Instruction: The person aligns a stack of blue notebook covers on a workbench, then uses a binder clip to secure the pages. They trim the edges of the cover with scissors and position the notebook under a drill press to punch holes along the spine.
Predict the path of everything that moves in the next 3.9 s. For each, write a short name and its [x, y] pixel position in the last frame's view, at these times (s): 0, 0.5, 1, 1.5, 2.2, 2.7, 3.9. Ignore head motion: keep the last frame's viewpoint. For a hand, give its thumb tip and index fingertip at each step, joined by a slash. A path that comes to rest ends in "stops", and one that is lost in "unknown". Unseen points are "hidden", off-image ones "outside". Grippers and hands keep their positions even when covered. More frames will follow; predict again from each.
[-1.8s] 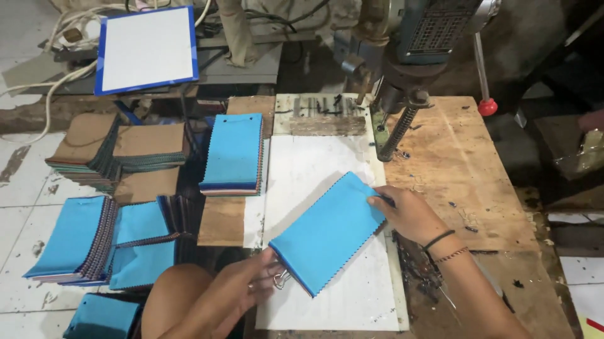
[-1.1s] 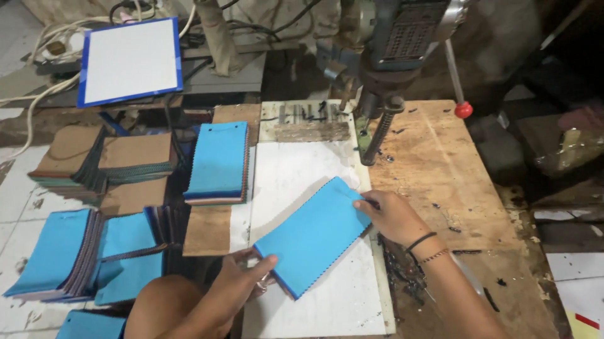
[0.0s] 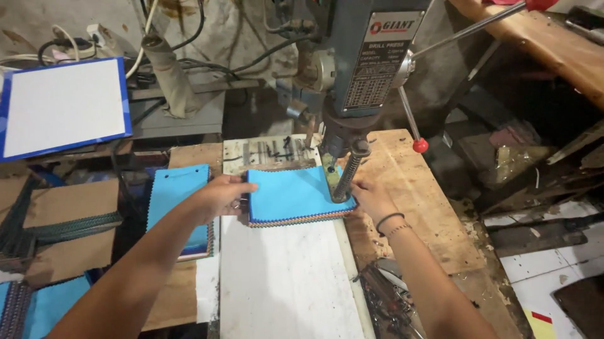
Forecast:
left hand: [257, 187]/[238, 181] [252, 187]/[241, 190] [253, 188]/[237, 188] [259, 181]/[238, 183] [258, 189]/[231, 178] [262, 229]/[259, 204] [262, 227]/[260, 209]
right hand: [344, 187]/[345, 185] [343, 185]/[342, 180] [342, 183]/[339, 182] [343, 193]/[347, 184] [348, 189]/[347, 181] [346, 188]/[346, 183] [335, 210]/[336, 207]

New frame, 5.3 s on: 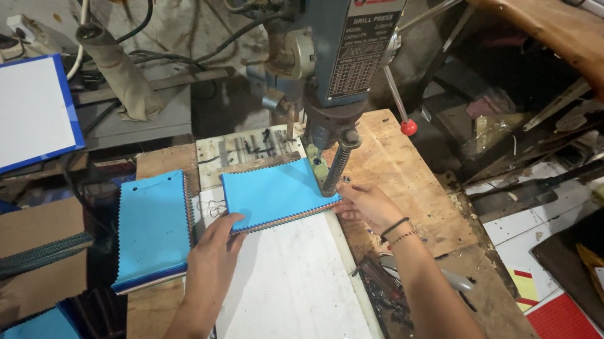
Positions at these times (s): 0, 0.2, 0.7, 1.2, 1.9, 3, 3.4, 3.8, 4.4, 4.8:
drill press feed handle with red knobs: [396, 47] [396, 47] [396, 47] [396, 47] [396, 47] [398, 35] [393, 52] [406, 54] [401, 55] [404, 63]
left hand: [246, 237]/[240, 219] [246, 236]/[239, 218] [244, 235]/[238, 218] [244, 236]/[240, 219] [242, 238]/[238, 222] [300, 231]/[277, 174] [313, 224]/[297, 172] [325, 219]/[302, 172] [283, 240]/[254, 182] [278, 234]/[255, 184]
right hand: [336, 186]/[335, 192] [337, 187]/[334, 193] [338, 190]/[335, 192] [341, 187]/[336, 185] [326, 213]/[331, 203] outside [434, 73]/[434, 84] [387, 42]/[393, 30] outside outside

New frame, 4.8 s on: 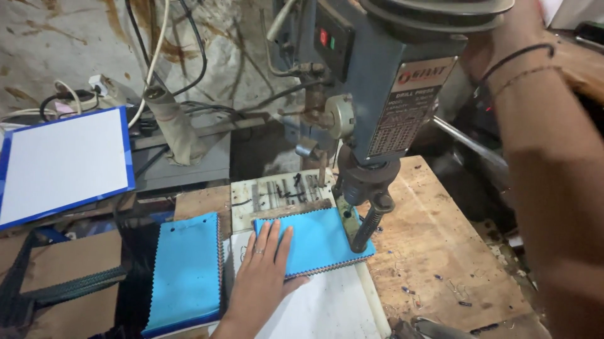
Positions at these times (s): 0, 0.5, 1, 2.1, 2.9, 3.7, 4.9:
drill press feed handle with red knobs: [440, 118] [447, 88] [447, 99] [438, 106] [440, 108] stops
right hand: outside [557, 16]/[539, 34] [600, 36]/[588, 67] [470, 102]/[514, 130] [472, 106]/[503, 135] [469, 111]/[494, 143] [471, 117]/[498, 146]

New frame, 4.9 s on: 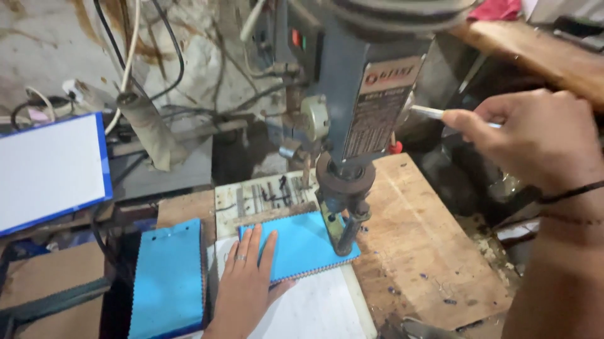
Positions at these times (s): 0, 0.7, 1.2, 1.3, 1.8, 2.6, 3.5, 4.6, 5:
right hand: [448, 114]/[477, 143] [446, 111]/[477, 147] [445, 115]/[466, 138] [445, 116]/[465, 138] [445, 118]/[466, 140] [445, 122]/[470, 140] [447, 122]/[473, 146] [448, 124]/[465, 157] [444, 127]/[466, 148]

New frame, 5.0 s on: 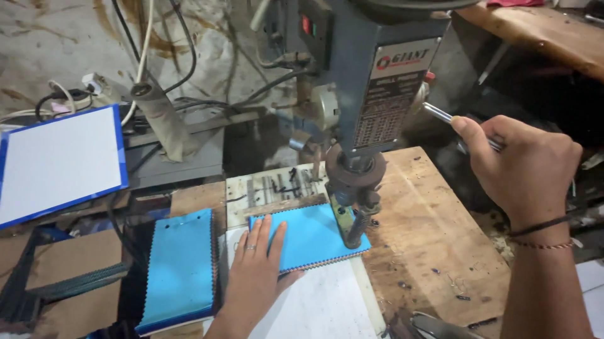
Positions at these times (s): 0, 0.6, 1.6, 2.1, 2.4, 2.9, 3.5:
right hand: [460, 118]/[483, 139] [451, 132]/[504, 171] [452, 132]/[499, 170] [450, 131]/[495, 170] [447, 133]/[489, 171] [445, 133]/[485, 174] [442, 134]/[480, 174]

